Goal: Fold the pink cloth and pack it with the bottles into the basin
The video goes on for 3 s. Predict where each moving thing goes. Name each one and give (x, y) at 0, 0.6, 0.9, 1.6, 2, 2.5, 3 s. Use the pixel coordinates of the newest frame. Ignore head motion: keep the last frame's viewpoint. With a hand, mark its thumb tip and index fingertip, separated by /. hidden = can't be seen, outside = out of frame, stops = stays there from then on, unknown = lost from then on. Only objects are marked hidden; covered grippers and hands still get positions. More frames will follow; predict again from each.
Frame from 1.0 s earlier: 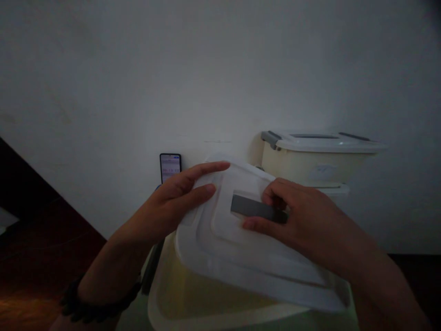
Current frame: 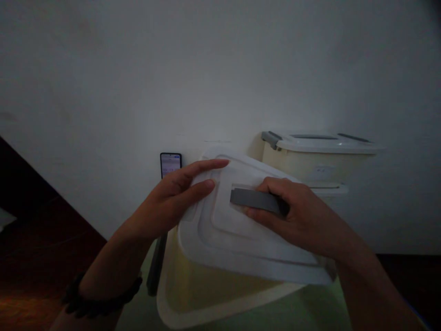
white lid with gray handle: (254, 215) (258, 210) (292, 205) (347, 261) (357, 280) (341, 281) (344, 314)
cream plastic basin: (224, 283) (224, 283) (224, 283) (224, 283) (224, 283) (224, 283) (207, 273)
left hand: (217, 182)/(227, 165) (222, 184)/(232, 166) (207, 184)/(212, 166) (182, 203)/(194, 202) (181, 201)/(194, 202) (181, 207)/(194, 204) (195, 213)/(207, 210)
right hand: (247, 213)/(263, 213) (268, 177)/(286, 209) (280, 182)/(297, 203) (321, 234)/(349, 250) (322, 249)/(345, 263) (318, 252)/(318, 246) (261, 220)/(255, 202)

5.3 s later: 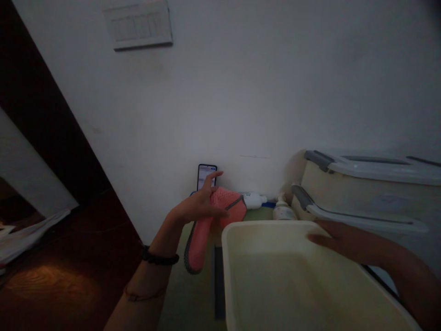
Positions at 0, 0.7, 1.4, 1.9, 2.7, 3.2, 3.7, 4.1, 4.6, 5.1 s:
pink cloth with checkered trim: hidden (276, 225) (293, 223) (277, 256) (302, 226) (303, 221) (300, 234) (305, 234) (290, 212) (300, 239)
right hand: (305, 233)/(303, 235) (300, 215)/(284, 204) (338, 190)/(328, 176) (296, 235)/(304, 220) (357, 212)/(352, 221) (359, 180)/(366, 182) (336, 205)/(336, 210) (358, 181)/(359, 190) (357, 185)/(359, 192) (348, 187)/(347, 176)

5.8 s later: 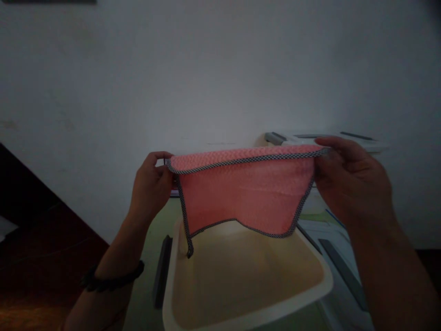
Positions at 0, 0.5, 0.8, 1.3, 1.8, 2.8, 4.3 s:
pink cloth with checkered trim: (243, 188) (243, 215) (240, 203) (240, 190) (212, 237) (242, 244) (247, 243)
left hand: (178, 165)/(177, 160) (188, 170)/(191, 163) (199, 186)/(198, 162) (183, 171)/(178, 153) (206, 185)/(203, 186) (226, 204)/(226, 198) (225, 198)/(221, 195)
right hand: (314, 155)/(318, 146) (292, 164)/(290, 152) (288, 181)/(285, 155) (306, 166)/(311, 160) (281, 221)/(262, 207) (267, 222)/(254, 213) (254, 208)/(256, 208)

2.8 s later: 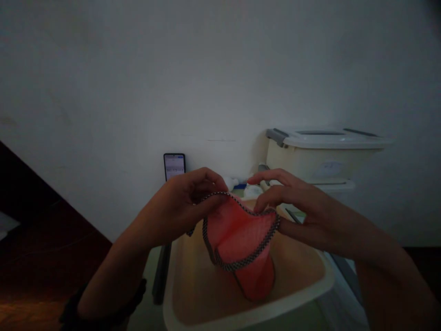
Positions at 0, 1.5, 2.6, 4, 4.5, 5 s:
pink cloth with checkered trim: (243, 241) (248, 239) (240, 231) (236, 244) stops
left hand: (226, 200)/(227, 194) (226, 195)/(221, 191) (228, 197)/(223, 196) (237, 203)/(240, 199) (234, 202)/(238, 196) (236, 211)/(243, 201)
right hand: (269, 218)/(255, 209) (255, 205)/(257, 205) (264, 196)/(261, 205) (246, 206)/(248, 210) stops

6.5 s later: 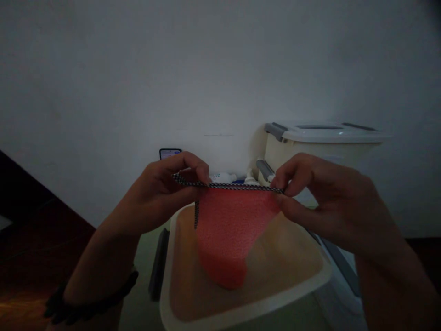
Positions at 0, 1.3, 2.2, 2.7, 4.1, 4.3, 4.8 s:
pink cloth with checkered trim: (232, 228) (237, 232) (243, 236) (223, 239) (265, 210) (275, 201) (281, 191)
left hand: (206, 189)/(201, 183) (218, 198)/(211, 192) (216, 203)/(221, 201) (222, 202)/(232, 194) (238, 235)/(236, 228) (229, 229)/(227, 228) (216, 217)/(216, 215)
right hand: (276, 199)/(294, 204) (271, 199)/(270, 199) (270, 197)/(265, 183) (259, 207)/(252, 192) (305, 170)/(303, 166) (321, 159)/(323, 156) (339, 153)/(341, 146)

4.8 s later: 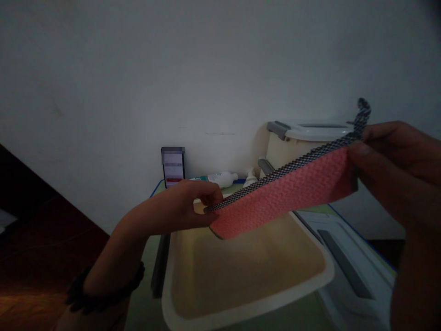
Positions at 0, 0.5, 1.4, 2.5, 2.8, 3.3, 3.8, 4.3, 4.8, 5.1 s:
pink cloth with checkered trim: (284, 190) (281, 182) (263, 174) (218, 188) (212, 192) (210, 217) (233, 239) (235, 218) (242, 234) (241, 233)
left hand: (217, 215)/(218, 214) (214, 207)/(214, 205) (196, 182)/(188, 178) (169, 151)/(174, 147) (181, 155)/(188, 151) (218, 191)/(224, 183) (237, 217)/(251, 202) (218, 183)/(215, 172) (238, 202)/(242, 186) (232, 193)/(235, 187)
right hand: (344, 152)/(346, 145) (346, 151)/(347, 138) (327, 148)/(331, 140) (279, 195)/(277, 197) (276, 213)/(268, 214) (250, 226)/(243, 180) (251, 215)/(247, 210) (265, 201)/(263, 189) (257, 204)/(251, 199) (255, 205)/(255, 202)

